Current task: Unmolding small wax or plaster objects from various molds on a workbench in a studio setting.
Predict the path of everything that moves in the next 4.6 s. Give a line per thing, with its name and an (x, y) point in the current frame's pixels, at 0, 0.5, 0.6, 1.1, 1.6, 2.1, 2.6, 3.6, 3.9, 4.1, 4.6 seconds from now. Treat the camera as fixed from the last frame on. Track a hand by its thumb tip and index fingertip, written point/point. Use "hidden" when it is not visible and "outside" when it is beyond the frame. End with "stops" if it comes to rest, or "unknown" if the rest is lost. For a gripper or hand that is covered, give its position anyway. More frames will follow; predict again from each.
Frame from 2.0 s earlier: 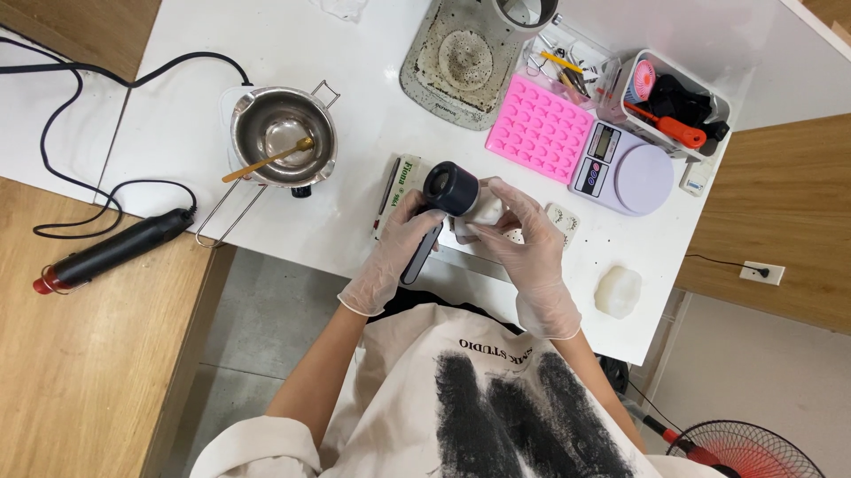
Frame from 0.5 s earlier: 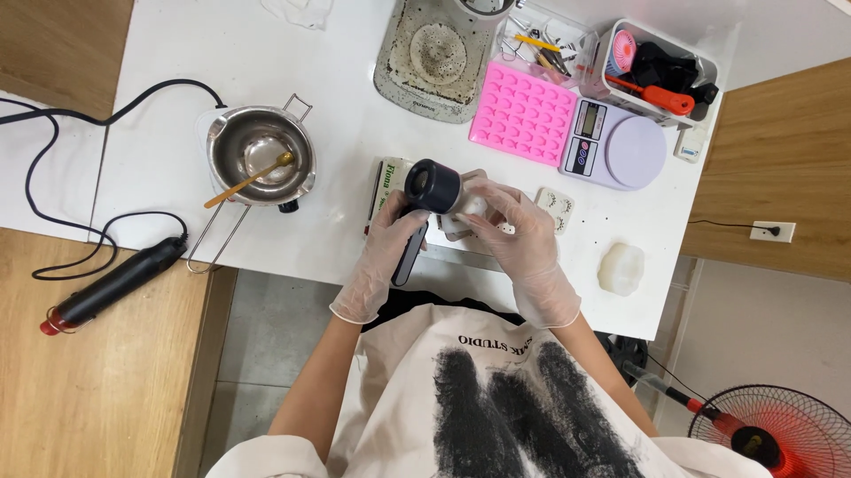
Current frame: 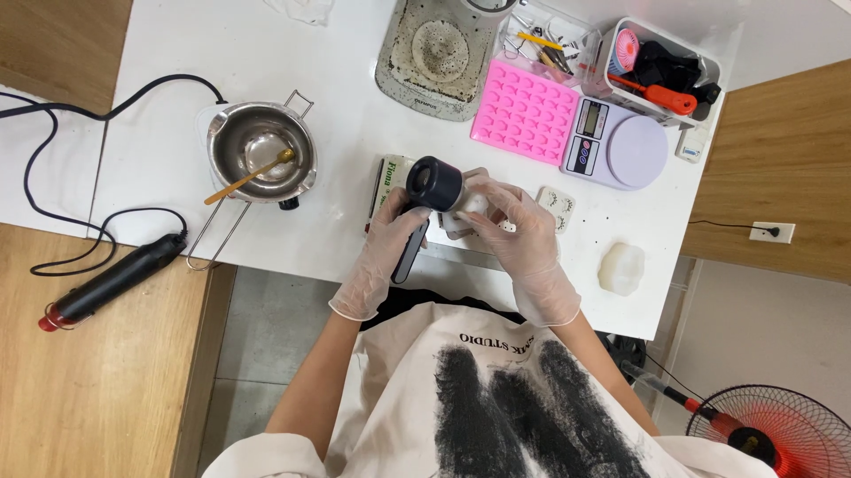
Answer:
white wax figurine with square base: (471, 202) (475, 203) (475, 203) (477, 203) (475, 209) (481, 208) (482, 207) (485, 212) (479, 215) stops
left hand: (426, 210)/(425, 207) (428, 210)/(427, 206) (427, 210)/(428, 206) (428, 211)/(428, 206) (424, 215)/(426, 206) (423, 208)/(425, 201) (429, 204)/(431, 197) (436, 208)/(435, 207) (427, 205)/(425, 203) (425, 211)/(423, 200) (423, 199)/(421, 185)
right hand: (464, 220)/(469, 183) (465, 220)/(471, 182) (465, 221)/(470, 182) (468, 219)/(474, 181) (469, 223)/(478, 189) (475, 222)/(484, 188) (477, 218)/(488, 187) (481, 225)/(490, 192) (474, 227)/(484, 200) (470, 229)/(480, 204) (462, 223)/(469, 199)

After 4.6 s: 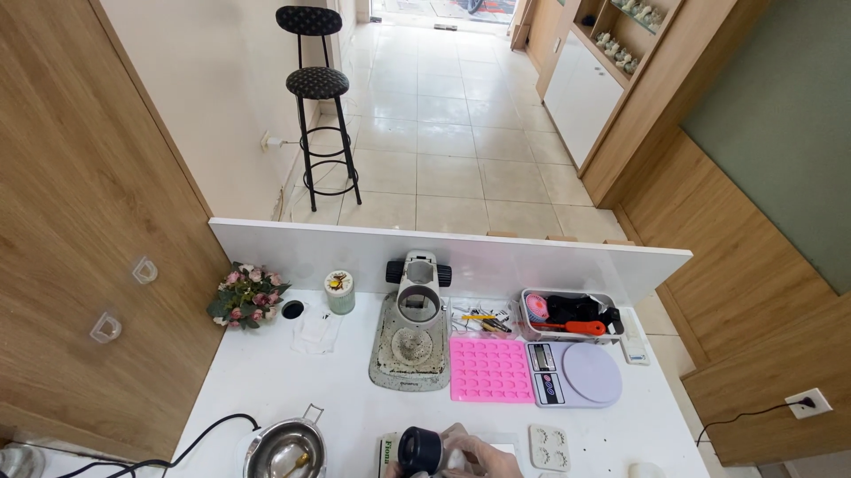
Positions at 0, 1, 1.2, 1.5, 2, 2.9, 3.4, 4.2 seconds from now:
black handheld fan: (419, 457) (415, 454) (408, 445) (402, 445) (399, 443) (402, 441) (403, 440) (398, 433)
white wax figurine with square base: (456, 458) (448, 441) (443, 430) (441, 429) (439, 429) (440, 428) (436, 427) (432, 418)
left hand: (423, 457)/(419, 443) (420, 455)/(416, 451) (414, 449)/(412, 445) (409, 447)/(409, 444) (405, 445)/(405, 443) (407, 444)/(409, 439) (408, 443)/(408, 437) (403, 436)/(402, 430)
right hand: (448, 469)/(450, 442) (451, 463)/(446, 423) (449, 457)/(443, 416) (444, 448)/(438, 409) (442, 450)/(435, 409) (442, 451)/(439, 406) (439, 452)/(434, 408) (437, 440)/(432, 396)

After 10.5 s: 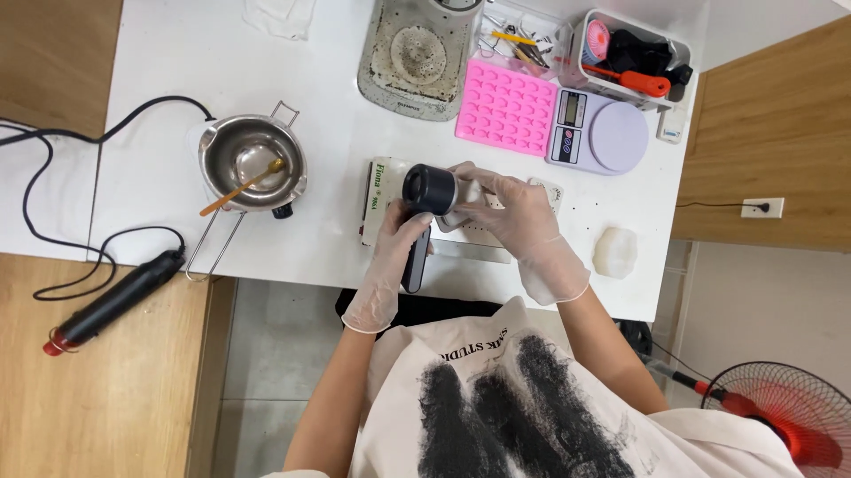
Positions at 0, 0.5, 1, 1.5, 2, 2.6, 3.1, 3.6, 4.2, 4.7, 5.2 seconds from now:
black handheld fan: (424, 210) (418, 212) (412, 207) (378, 203) (359, 196) (362, 164) (363, 132) (337, 107) (341, 129) stops
left hand: (427, 215)/(425, 210) (422, 215)/(423, 209) (417, 211)/(417, 207) (392, 212)/(388, 203) (381, 207)/(375, 198) (381, 176)/(383, 167) (387, 146)/(380, 137) (354, 125)/(334, 109) (370, 155)/(351, 137) (478, 232)/(433, 170) (480, 231)/(433, 171)
right hand: (461, 214)/(457, 175) (462, 212)/(459, 173) (463, 216)/(462, 174) (462, 215)/(467, 173) (466, 214)/(469, 174) (466, 216)/(469, 175) (466, 215)/(471, 174) (465, 216)/(470, 177) (466, 216)/(471, 176) stops

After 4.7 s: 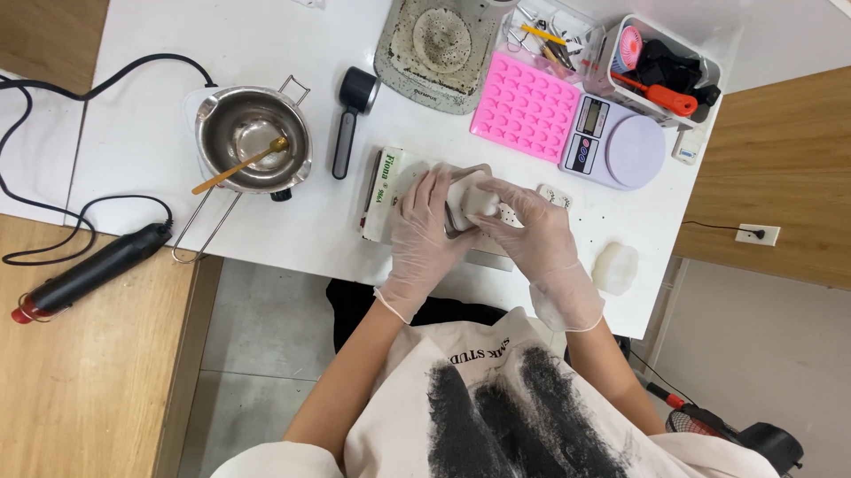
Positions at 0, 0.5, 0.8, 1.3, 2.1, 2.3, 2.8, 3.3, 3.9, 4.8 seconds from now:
white wax figurine with square base: (476, 199) (479, 201) (482, 200) (492, 198) (524, 190) (523, 189) (509, 190) (504, 192) (509, 195) (492, 199)
left hand: (479, 236)/(441, 168) (481, 235)/(441, 169) (483, 236)/(441, 170) (489, 230)/(457, 168) (505, 237)/(487, 156) (501, 236)/(482, 155) (468, 241)/(440, 164) (467, 234)/(444, 159) (468, 239)/(473, 144) (488, 232)/(439, 176)
right hand: (476, 221)/(483, 181) (478, 224)/(486, 181) (482, 221)/(493, 178) (494, 220)/(502, 179) (532, 211)/(544, 165) (532, 208)/(542, 164) (516, 205)/(522, 167) (507, 208)/(513, 173) (514, 213)/(522, 176) (498, 218)/(504, 181)

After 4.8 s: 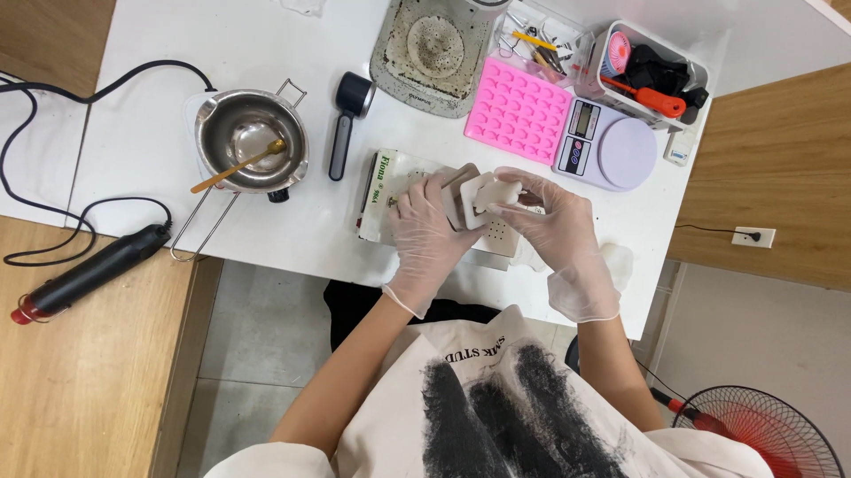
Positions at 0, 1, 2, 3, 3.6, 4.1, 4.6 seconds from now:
white wax figurine with square base: (491, 195) (471, 197) (494, 185) (491, 188) stops
gray square silicone mold: (461, 199) (458, 202) (474, 215) stops
left hand: (488, 230)/(440, 175) (473, 234)/(438, 176) (447, 173)/(459, 169) (458, 183)/(467, 167) (464, 179)/(470, 170) (463, 177)/(472, 171) (452, 174)/(465, 171)
right hand: (497, 214)/(502, 178) (476, 217)/(475, 174) (503, 206)/(508, 167) (506, 215)/(507, 174) (503, 217)/(508, 171) stops

